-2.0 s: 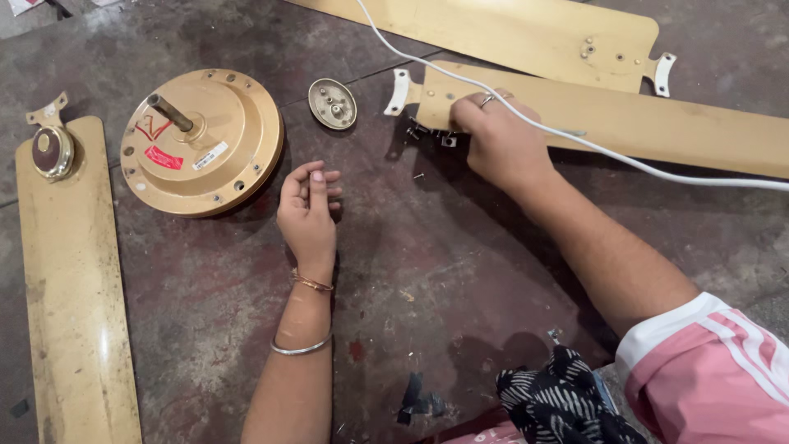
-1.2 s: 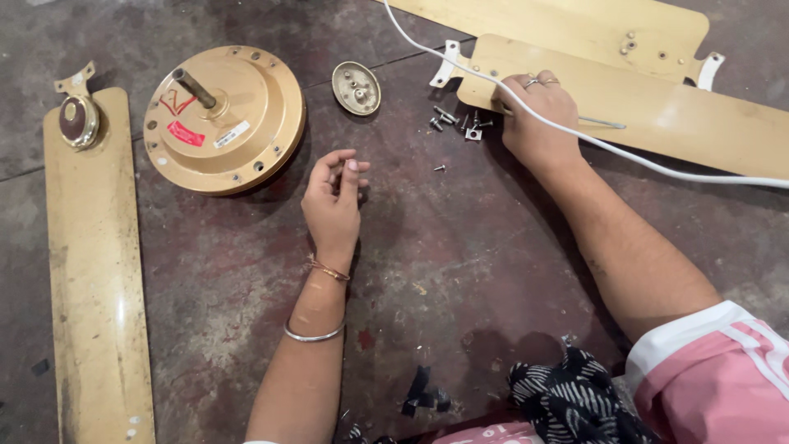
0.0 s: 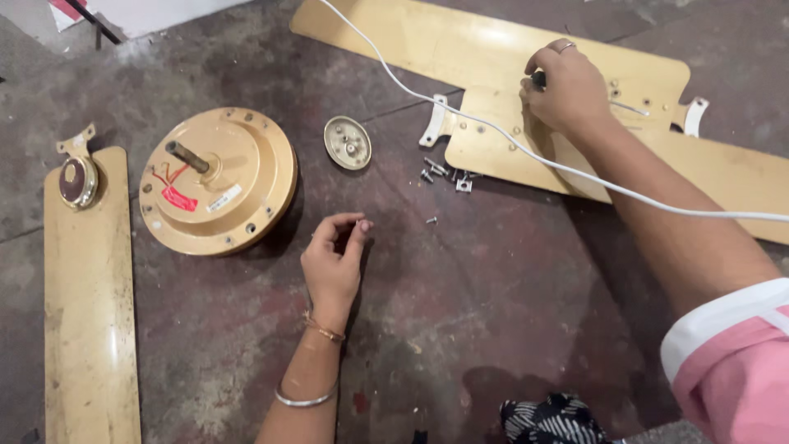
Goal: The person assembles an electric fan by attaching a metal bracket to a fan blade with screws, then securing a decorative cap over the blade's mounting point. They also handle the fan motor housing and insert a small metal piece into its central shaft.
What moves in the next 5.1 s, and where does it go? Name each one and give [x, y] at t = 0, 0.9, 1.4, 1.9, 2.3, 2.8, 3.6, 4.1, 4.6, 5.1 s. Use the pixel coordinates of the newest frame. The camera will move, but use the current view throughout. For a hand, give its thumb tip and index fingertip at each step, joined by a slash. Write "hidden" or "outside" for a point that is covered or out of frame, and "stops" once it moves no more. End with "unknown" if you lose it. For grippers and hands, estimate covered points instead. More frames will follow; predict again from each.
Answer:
golden fan blade with bracket: [487, 52] [483, 41] outside outside [693, 161] [615, 282] [513, 257] [536, 230] [599, 242] [566, 303]
black-handled screwdriver: [609, 101] [563, 15] outside [637, 30] [680, 90] [740, 173] [517, 48] [468, 63] [556, 200] [519, 300]
left hand: [363, 223]/[359, 217] [363, 218]/[359, 213] [360, 218]/[358, 214] [358, 220]/[360, 215] [346, 225]/[356, 227] [299, 219]/[326, 231] [506, 329]/[488, 315] [508, 300]/[479, 291] [316, 221]/[326, 217] [325, 236]/[309, 234]
right hand: [527, 85]/[533, 76] [540, 28]/[557, 24] outside outside [701, 125]/[710, 129] [676, 198]/[680, 194] [455, 140]/[448, 119] [439, 147]/[428, 129] [523, 257]/[528, 245] [505, 368]/[505, 347]

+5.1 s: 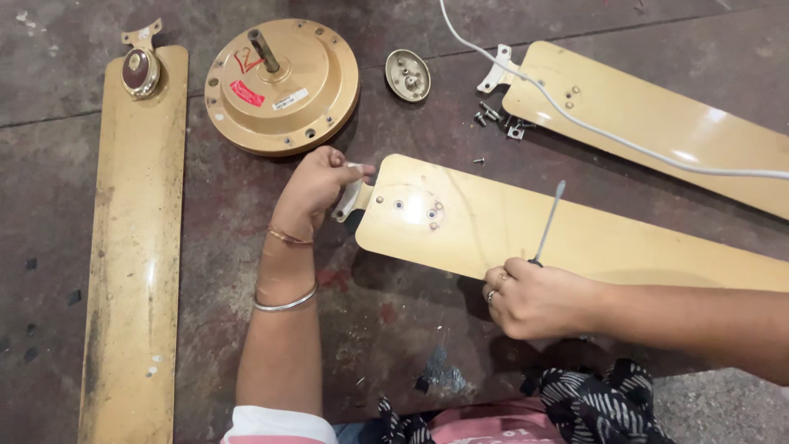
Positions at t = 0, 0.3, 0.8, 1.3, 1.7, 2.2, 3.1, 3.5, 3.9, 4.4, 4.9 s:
golden fan blade with bracket: [592, 247] [579, 250] [576, 231] [582, 218] [570, 220] [566, 228] [579, 252] [590, 224] [590, 219] [595, 201] [608, 198]
black-handled screwdriver: [539, 253] [540, 260] [584, 237] [522, 208] [474, 214] [474, 221] [570, 187] [553, 217] [543, 223] [562, 164] [561, 119]
round golden fan motor housing: [281, 86] [281, 86] [281, 86] [283, 89] [273, 80] [264, 52] [277, 63] stops
left hand: [358, 168]/[343, 164] [341, 188]/[325, 180] [344, 173]/[319, 174] [323, 137]/[320, 187] [305, 130]/[309, 164] [299, 93]/[296, 125] [358, 148]/[357, 142] [371, 158]/[353, 164] [345, 141]/[345, 130] [417, 191]/[402, 202] [389, 176]/[391, 165]
right hand: [513, 313]/[517, 295] [508, 323]/[484, 309] [534, 290]/[506, 256] [442, 250]/[456, 240] [397, 254]/[407, 224] [390, 261]/[399, 222] [487, 251]/[492, 190] [485, 264]/[480, 214] [483, 252]/[480, 241] [479, 182]/[469, 161] [473, 131]/[476, 113]

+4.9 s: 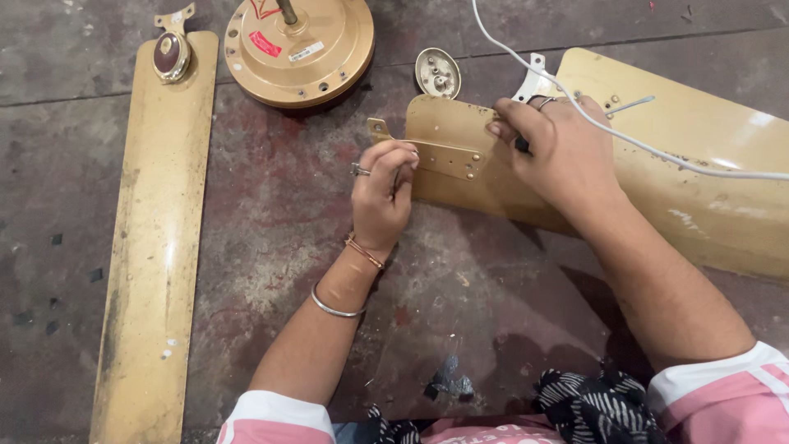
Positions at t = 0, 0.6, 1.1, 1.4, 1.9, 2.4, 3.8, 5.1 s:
golden fan blade with bracket: [635, 203] [637, 201] [624, 222] [609, 230] [595, 236] [595, 233] [597, 233] [582, 182]
black-handled screwdriver: [592, 118] [596, 130] [595, 189] [547, 204] [527, 228] [525, 226] [524, 226] [496, 106]
small metal screw: [421, 180] [413, 168] [411, 172] [410, 174] [408, 178] [425, 180] [428, 180] [430, 137]
left hand: [408, 167]/[411, 156] [421, 166]/[410, 157] [421, 190]/[415, 184] [389, 162]/[390, 160] [413, 156]/[407, 149] [424, 178]/[425, 171] [409, 180]/[416, 167] [402, 133]/[393, 79]
right hand: [498, 126]/[502, 108] [493, 136]/[504, 118] [506, 220]/[491, 196] [472, 221]/[462, 207] [467, 254]/[452, 234] [465, 256]/[450, 232] [465, 241]/[438, 168] [498, 157]/[449, 134]

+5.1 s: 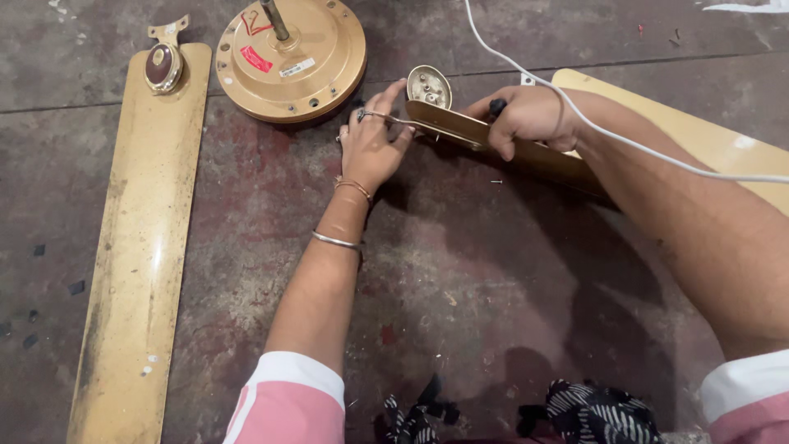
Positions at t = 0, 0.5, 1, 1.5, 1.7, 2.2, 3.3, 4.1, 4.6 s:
golden fan blade with bracket: [579, 175] [565, 178] [428, 131] [555, 150] [547, 148] [523, 150] [439, 117] [437, 119] [435, 124]
black-handled screwdriver: [498, 107] [472, 123] [441, 120] [481, 81] [472, 82] [455, 91] [455, 102] [452, 106] [451, 112]
oval decorative metal cap: [429, 89] [429, 89] [414, 102] [402, 138] [411, 150] [448, 162] [427, 147] stops
left hand: [409, 135]/[402, 85] [416, 136]/[418, 117] [416, 141]/[403, 122] [417, 172]/[394, 155] [425, 157]/[392, 149] [436, 160]/[449, 132] [432, 155]/[407, 124] [433, 155]/[412, 126] [439, 157]/[419, 137]
right hand: [501, 154]/[454, 135] [493, 158]/[461, 137] [467, 143]/[470, 133] [483, 126]/[498, 113] [471, 126]/[491, 111] [461, 130]/[478, 115] [470, 130]/[481, 119] [469, 133]/[481, 124] [463, 137]/[475, 125]

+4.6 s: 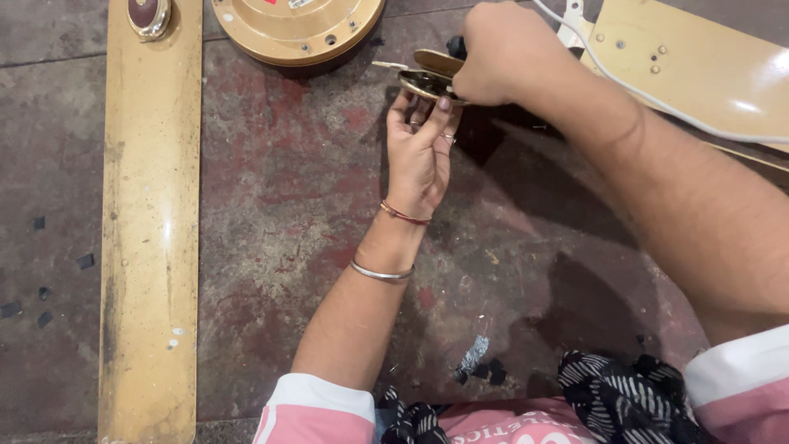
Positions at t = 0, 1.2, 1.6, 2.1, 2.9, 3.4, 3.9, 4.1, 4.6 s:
golden fan blade with bracket: [438, 63] [622, 194] [618, 188] [639, 182] [656, 184] stops
black-handled screwdriver: [456, 47] [528, 160] [523, 161] [511, 133] [476, 46] [479, 55] [478, 54] [480, 55] [473, 55]
left hand: [442, 103]/[418, 80] [410, 159]/[421, 149] [430, 137]/[433, 94] [459, 158]/[441, 96] stops
right hand: [470, 78]/[485, 62] [447, 181]/[446, 135] [433, 200]/[440, 131] [457, 165]/[457, 96] [500, 34]/outside [502, 36]/[493, 12] [493, 36]/[490, 18] [495, 33]/[493, 17] [478, 48]/[489, 14]

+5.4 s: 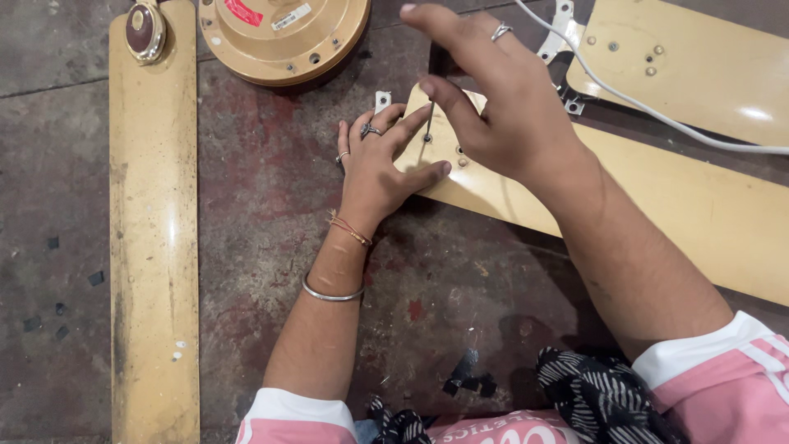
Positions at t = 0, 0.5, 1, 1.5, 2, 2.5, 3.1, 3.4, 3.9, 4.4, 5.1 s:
black-handled screwdriver: [435, 74] [434, 69] [439, 71] [438, 81] [442, 87] [441, 86] [447, 86] [445, 84] [447, 80] stops
right hand: [430, 78]/[420, 24] [426, 81]/[421, 25] [438, 71]/[432, 15] [441, 65]/[428, 25] [444, 62]/[430, 18] [443, 64]/[435, 9] [442, 60]/[446, 26] [454, 54]/[441, 20] [460, 50]/[448, 24] [459, 53]/[440, 19] [450, 58]/[445, 10]

